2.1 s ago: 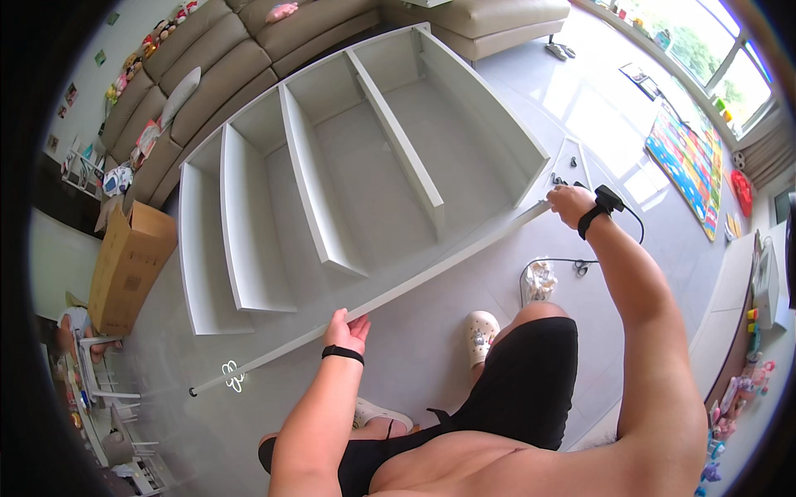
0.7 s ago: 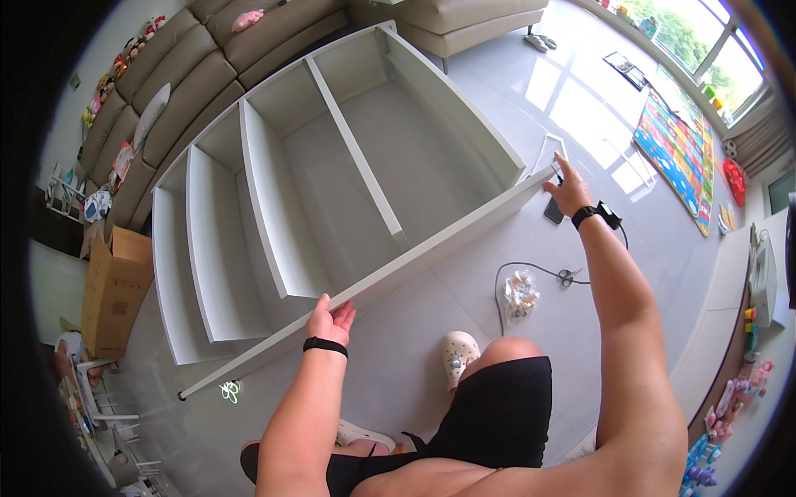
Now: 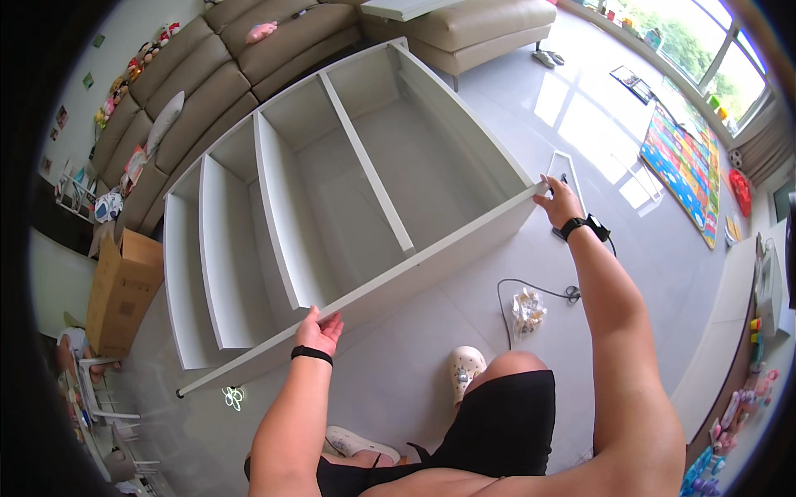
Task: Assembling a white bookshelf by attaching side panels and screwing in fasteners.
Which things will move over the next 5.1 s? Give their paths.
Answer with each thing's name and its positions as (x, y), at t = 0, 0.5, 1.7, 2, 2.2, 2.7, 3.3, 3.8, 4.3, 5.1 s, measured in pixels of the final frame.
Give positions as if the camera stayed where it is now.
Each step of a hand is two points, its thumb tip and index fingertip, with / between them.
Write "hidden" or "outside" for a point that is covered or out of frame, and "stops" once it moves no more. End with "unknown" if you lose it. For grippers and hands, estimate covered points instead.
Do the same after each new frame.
long white side panel: (377, 293) (375, 290) (356, 293) (350, 290) (336, 304) (329, 311) (317, 313) (325, 312) (326, 313) (336, 308)
black-handled hex screwdriver: (549, 189) (548, 189) (551, 186) (562, 206) (561, 213) hidden hidden hidden hidden (572, 365)
left hand: (312, 299)/(319, 304) (306, 297)/(313, 302) (313, 285)/(321, 295) (301, 286)/(312, 295) (304, 280)/(316, 288) (297, 289)/(314, 295) (284, 328)/(305, 331) (282, 333)/(303, 332) (284, 323)/(307, 324) (285, 298)/(306, 306)
right hand: (536, 191)/(544, 170) (538, 191)/(541, 171) (544, 190)/(555, 168) (552, 213)/(561, 193) (565, 218)/(568, 210) (567, 383)/(567, 381) (499, 369)/(499, 374) (488, 359)/(489, 365) (482, 355)/(484, 361) (573, 353)/(572, 355)

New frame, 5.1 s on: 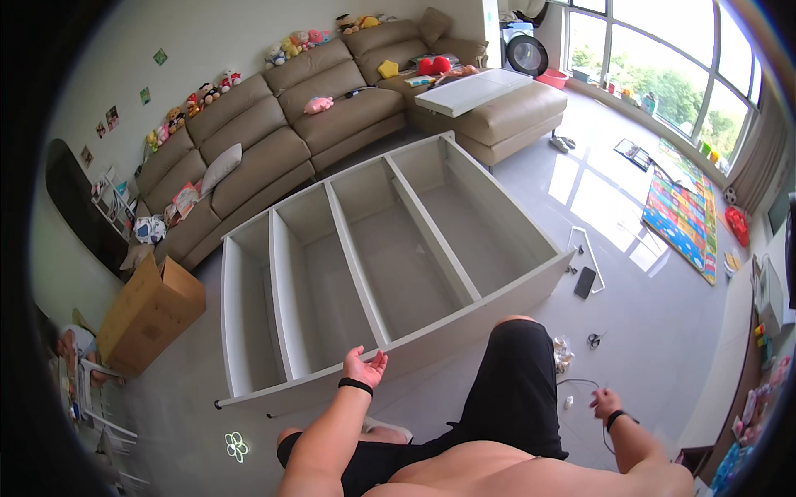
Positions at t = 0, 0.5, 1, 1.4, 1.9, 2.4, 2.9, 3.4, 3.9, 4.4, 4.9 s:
long white side panel: (404, 354) (415, 349) (430, 350) (444, 333) stops
clear plastic hardware bag: (562, 354) (562, 354) (562, 354) (562, 354) (558, 352) (555, 350) (546, 350) (543, 357) stops
black-handled hex screwdriver: (599, 393) (614, 373) (595, 377) (582, 361) hidden hidden hidden hidden hidden hidden (570, 370)
left hand: (360, 343)/(374, 353) (354, 354)/(367, 358) (343, 362)/(352, 363) (335, 363)/(344, 366) stops
right hand: (599, 382)/(598, 384) (603, 365)/(603, 369) (583, 358)/(580, 363) (575, 355)/(575, 356) (575, 351)/(573, 350) (564, 363)/(564, 361) (549, 367)/(545, 363) (554, 369)/(557, 367) (544, 369)/(548, 366) (544, 370)/(548, 365) (559, 369)/(561, 370)

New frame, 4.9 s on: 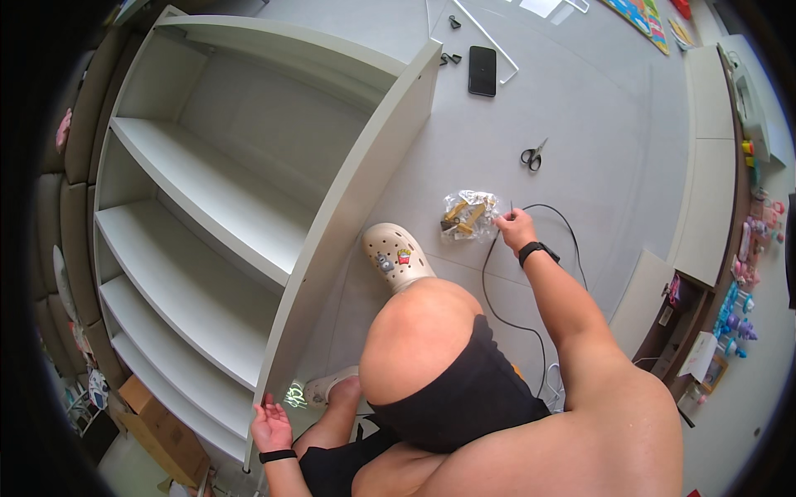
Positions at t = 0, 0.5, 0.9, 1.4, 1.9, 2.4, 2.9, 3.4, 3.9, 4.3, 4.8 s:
long white side panel: (318, 252) (318, 257) (317, 266) (307, 294) (282, 360) (283, 372) (279, 378) (271, 407) (275, 400) (276, 380) (277, 388)
black-handled hex screwdriver: (511, 212) (515, 209) (519, 207) (523, 203) (551, 134) (218, 329) (251, 427) (284, 384) (288, 376) (293, 378) (297, 378)
left hand: (252, 400)/(262, 394) (253, 401)/(261, 396) (254, 401)/(263, 395) (258, 390)/(264, 384) (258, 385)/(271, 375) (252, 391)/(262, 382) (265, 404)/(272, 389) (258, 428)/(262, 412) (232, 436)/(235, 442) (237, 432)/(237, 436) (240, 439)/(240, 442)
right hand: (495, 217)/(499, 214) (480, 222)/(484, 221) (479, 224)/(486, 222) (503, 210)/(507, 210) (536, 115)/(527, 107) (220, 332)/(207, 328) (255, 427)/(245, 426) (276, 378)/(274, 378) (283, 375)/(279, 374) (286, 371)/(283, 372) (288, 368)/(285, 369)

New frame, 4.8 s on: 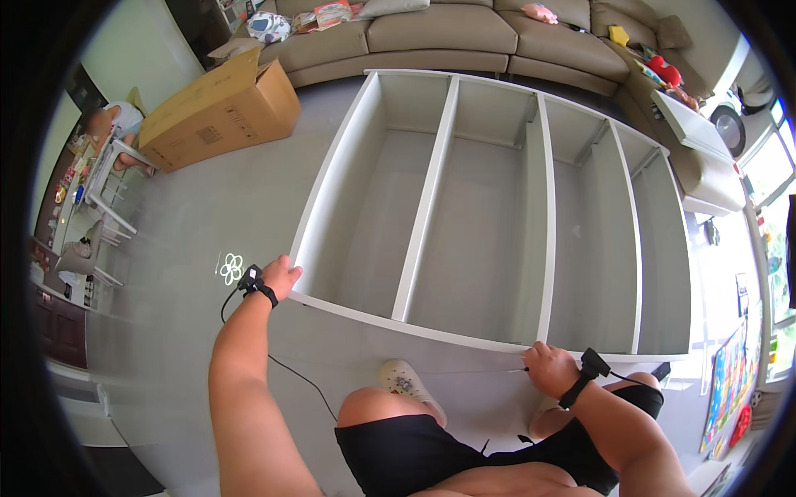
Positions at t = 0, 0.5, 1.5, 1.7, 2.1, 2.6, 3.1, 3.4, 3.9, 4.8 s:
long white side panel: (500, 350) (507, 347) (501, 344) (502, 344) (497, 337) (503, 355) (544, 378) (556, 384) (568, 378) (482, 392)
black-handled hex screwdriver: (526, 369) (529, 373) (555, 360) (560, 356) (561, 340) hidden hidden hidden hidden (492, 334)
left hand: (302, 265)/(288, 262) (302, 273)/(290, 273) (307, 281)/(294, 281) (304, 280)/(291, 278) (299, 281)/(288, 283) (309, 294)/(295, 302) (317, 333)/(303, 338) (334, 346)/(318, 351) (335, 346)/(318, 353) (344, 370)/(350, 365)
right hand: (536, 360)/(536, 357) (539, 365)/(542, 362) (566, 353)/(568, 352) (569, 349)/(570, 347) (568, 340)/(569, 339) (579, 354)/(581, 350) (597, 373)/(599, 367) (607, 374)/(608, 369) (602, 365)/(603, 362) (464, 348)/(463, 342)

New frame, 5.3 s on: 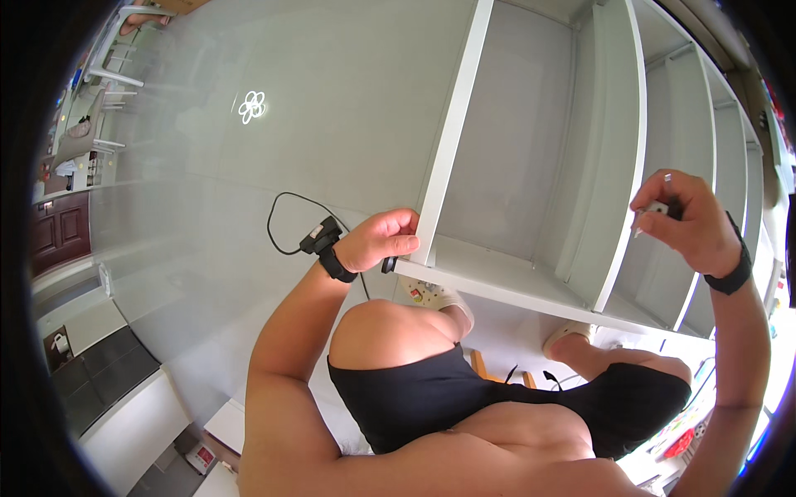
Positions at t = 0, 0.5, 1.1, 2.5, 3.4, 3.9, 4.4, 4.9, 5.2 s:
black-handled hex screwdriver: (674, 205) (523, 211) (537, 272) hidden hidden hidden (595, 472) (684, 378) (571, 304)
small white plastic connector: (657, 210) (486, 224) (486, 276) (230, 196) (301, 100) (301, 108) (248, 155) (360, 178) (395, 216)
silver screw: (639, 229) (484, 232) (494, 265) hidden hidden hidden (586, 461) (574, 405) (541, 305)
small wooden stool: (500, 373) (500, 373) (500, 373) (500, 373) (500, 373) (468, 384) (444, 378) (416, 371) (416, 371)
left hand: (419, 238)/(427, 236) (402, 221)/(422, 208) (471, 293)/(478, 260) (227, 201)/(227, 199) (298, 95)/(297, 94) (284, 107)/(279, 105) (247, 150)/(242, 151) (367, 176)/(362, 174) (393, 209)/(391, 204)
right hand: (645, 218)/(640, 208) (494, 216)/(488, 213) (498, 273)/(495, 262) (641, 390)/(635, 393) (547, 474)/(520, 470) (523, 429)/(519, 425) (605, 459)/(601, 460) (664, 362)/(666, 358) (541, 300)/(548, 297)

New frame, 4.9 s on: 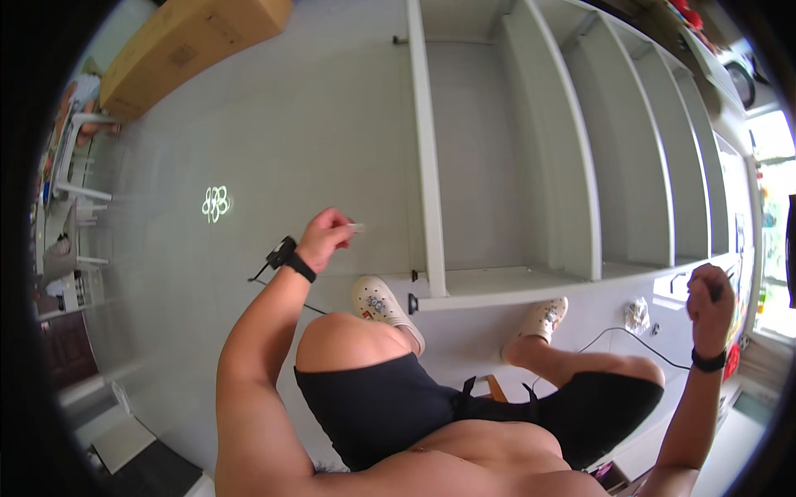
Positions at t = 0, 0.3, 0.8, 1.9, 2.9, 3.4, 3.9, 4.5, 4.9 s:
black-handled hex screwdriver: (714, 290) (595, 265) (547, 254) (538, 258) (539, 323) (506, 330) (478, 304) (465, 304) (472, 305)
small white plastic connector: (356, 227) (400, 253) (430, 272) hidden hidden hidden hidden hidden hidden
silver screw: (628, 362) (570, 278) (526, 273) (513, 279) (487, 316) (477, 331) (450, 297) stops
left hand: (361, 223)/(356, 223) (396, 247)/(392, 244) (419, 269)/(418, 266) (423, 293)/(427, 285) (427, 285)/(437, 283) (437, 279)/(446, 276) (446, 250)/(443, 254) (450, 250)/(445, 254) (451, 252)/(447, 261)
right hand: (691, 285)/(691, 281) (569, 273)/(572, 270) (527, 259)/(530, 260) (516, 272)/(514, 263) (507, 328)/(510, 321) (477, 330)/(483, 326) (448, 306)/(459, 300) (439, 303)/(449, 300) (444, 302)/(451, 300)

